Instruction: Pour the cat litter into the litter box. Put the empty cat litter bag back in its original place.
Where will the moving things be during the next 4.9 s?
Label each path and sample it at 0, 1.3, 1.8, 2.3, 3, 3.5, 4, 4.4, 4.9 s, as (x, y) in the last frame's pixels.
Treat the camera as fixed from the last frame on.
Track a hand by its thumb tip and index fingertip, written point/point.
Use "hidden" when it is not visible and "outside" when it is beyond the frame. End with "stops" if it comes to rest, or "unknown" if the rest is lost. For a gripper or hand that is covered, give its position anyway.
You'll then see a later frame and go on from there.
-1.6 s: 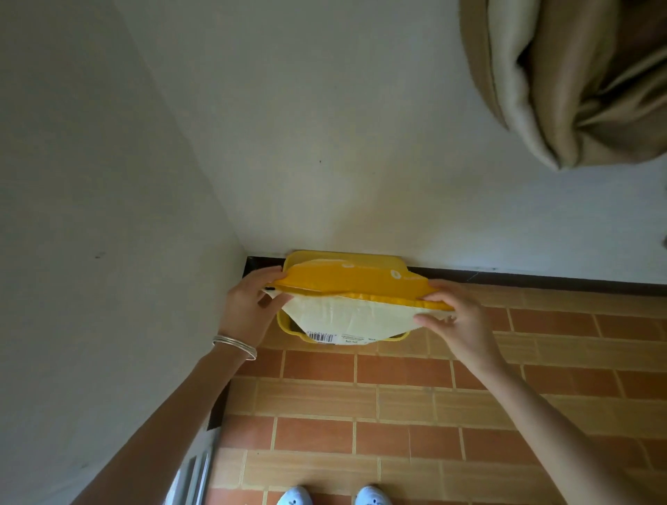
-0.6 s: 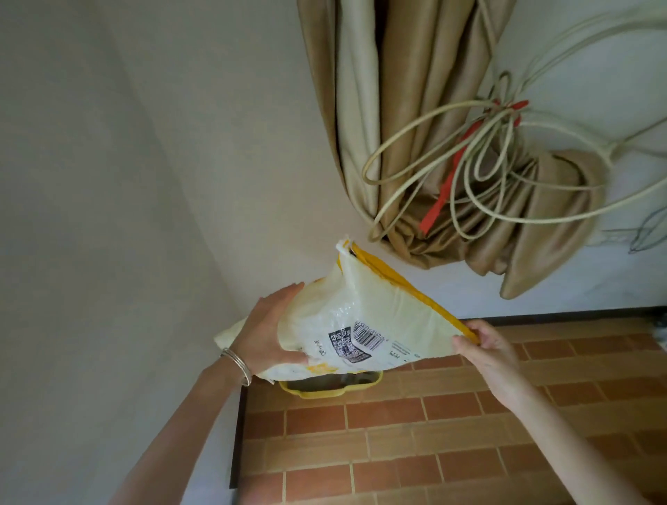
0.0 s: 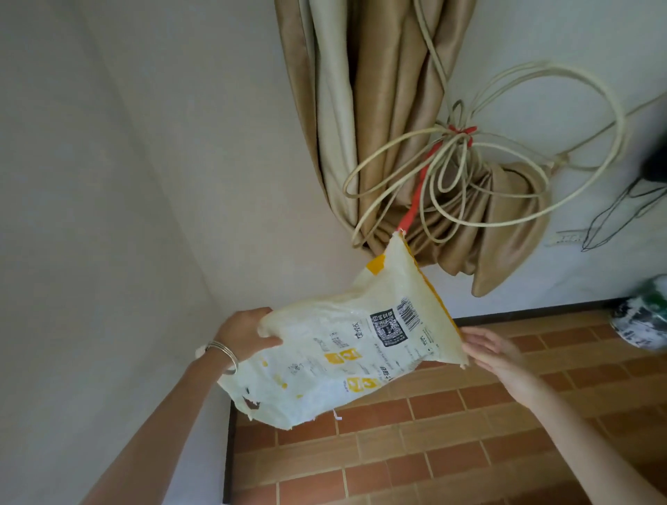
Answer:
yellow and white cat litter bag: (333, 349) (575, 416) (634, 428) outside outside outside outside outside outside
left hand: (285, 340)/(278, 325) (541, 320)/(531, 307) (662, 343)/outside outside outside outside outside outside outside
right hand: (464, 350)/(458, 333) (619, 401)/(621, 391) outside outside outside outside outside outside outside

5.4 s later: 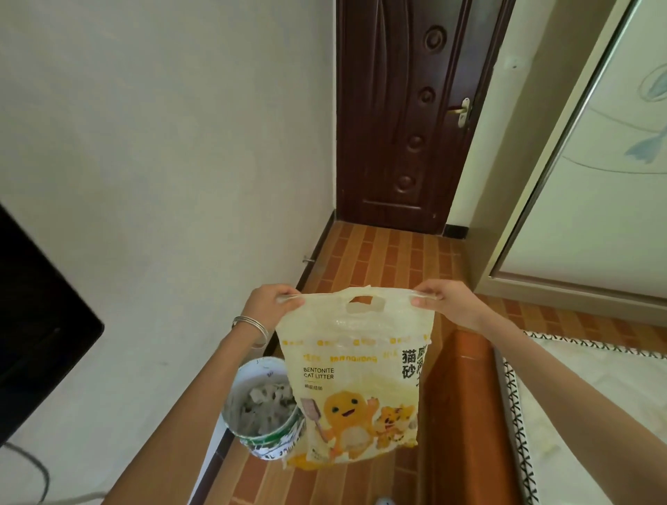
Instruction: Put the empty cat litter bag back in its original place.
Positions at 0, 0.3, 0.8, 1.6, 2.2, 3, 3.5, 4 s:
yellow and white cat litter bag: (356, 377) (375, 307) (367, 256) (364, 197) (359, 187) (339, 212) (328, 243) (323, 227)
left hand: (303, 300)/(303, 301) (331, 246)/(333, 247) (332, 205)/(332, 207) (345, 160)/(345, 162) (341, 163)/(339, 164) (324, 199)/(323, 199) (316, 236)/(315, 237) (315, 220)/(309, 220)
right hand: (410, 300)/(410, 293) (418, 243)/(418, 238) (402, 201)/(400, 199) (387, 159)/(386, 159) (372, 150)/(370, 150) (342, 183)/(341, 183) (327, 217)/(325, 218) (322, 201)/(315, 198)

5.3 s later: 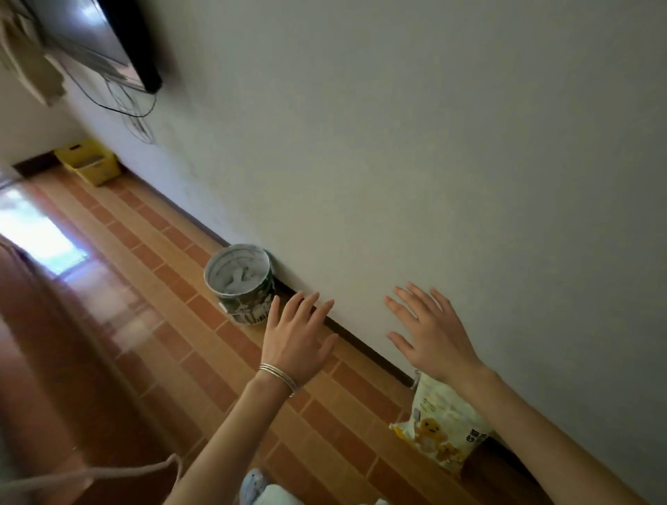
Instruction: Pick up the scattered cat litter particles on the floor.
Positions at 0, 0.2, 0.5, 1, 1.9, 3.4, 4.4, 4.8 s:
left hand: (336, 334)/(329, 303) (246, 320)/(244, 294) (143, 291)/(145, 270) (87, 267)/(83, 245) (21, 176)/(20, 172) outside outside outside
right hand: (390, 329)/(390, 301) (298, 301)/(301, 277) (192, 263)/(199, 243) (145, 235)/(146, 216) (75, 158)/(58, 142) outside outside outside

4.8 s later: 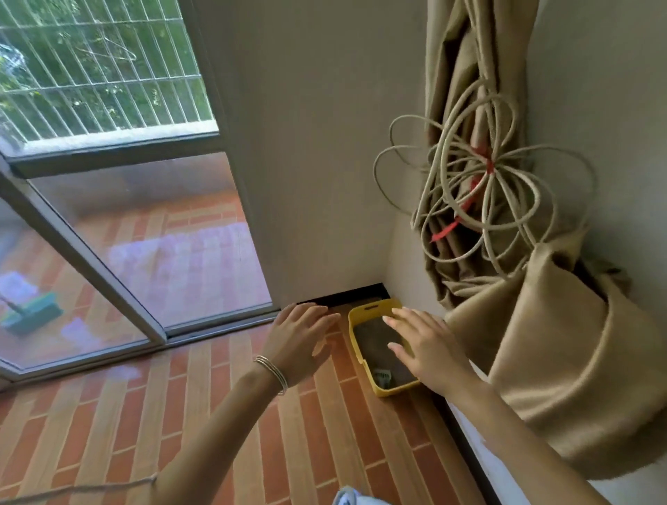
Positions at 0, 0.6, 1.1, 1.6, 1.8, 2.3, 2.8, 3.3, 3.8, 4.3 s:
left hand: (331, 346)/(334, 321) (339, 268)/(348, 257) (286, 239)/(305, 238) (313, 281)/(329, 287) (326, 303)/(342, 309) (346, 377)/(357, 382) (353, 400)/(363, 403) (370, 390)/(376, 395) (367, 390)/(372, 400) (366, 393)/(371, 404)
right hand: (393, 345)/(388, 318) (368, 271)/(368, 258) (316, 275)/(327, 264) (329, 346)/(349, 338) (343, 363)/(363, 354) (363, 414)/(378, 412) (368, 421)/(380, 417) (375, 416)/(386, 415) (376, 417)/(378, 416) (377, 412)/(377, 414)

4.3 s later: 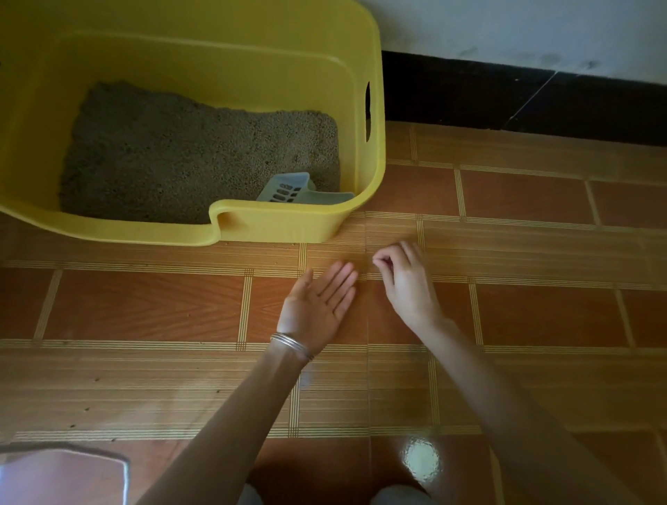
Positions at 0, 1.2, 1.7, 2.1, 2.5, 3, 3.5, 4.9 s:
left hand: (316, 269)/(348, 268) (310, 271)/(342, 262) (335, 269)/(364, 265) (304, 270)/(333, 258) (299, 267)/(328, 256) (306, 271)/(335, 262) (318, 268)/(349, 261) (334, 266)/(364, 260)
right hand: (379, 258)/(380, 261) (373, 257)/(377, 260) (360, 266)/(362, 267) (367, 260)/(372, 244) (355, 260)/(365, 251) (370, 260)/(374, 261) (385, 263)/(389, 252) (371, 265)/(374, 259)

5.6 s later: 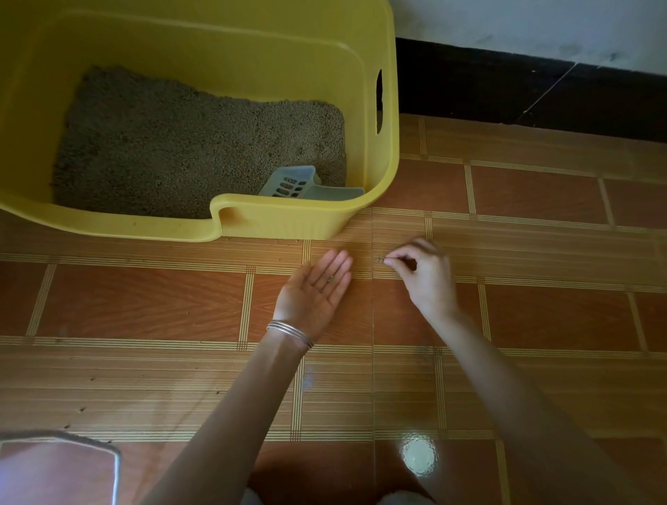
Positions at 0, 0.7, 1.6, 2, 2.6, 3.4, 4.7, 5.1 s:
small bunch of gray litter granules: (328, 279) (341, 282) (332, 281) (303, 277) (311, 281) (326, 277) (329, 278) (335, 283)
left hand: (315, 264)/(345, 255) (328, 265)/(358, 258) (321, 264)/(350, 257) (292, 264)/(321, 252) (298, 264)/(328, 257) (314, 261)/(343, 254) (316, 263)/(346, 255) (322, 265)/(351, 259)
right hand: (384, 260)/(389, 259) (389, 262)/(394, 249) (368, 254)/(370, 257) (360, 286)/(364, 279) (345, 289)/(351, 291) (380, 260)/(384, 257) (369, 257)/(372, 254) (374, 254)/(375, 259)

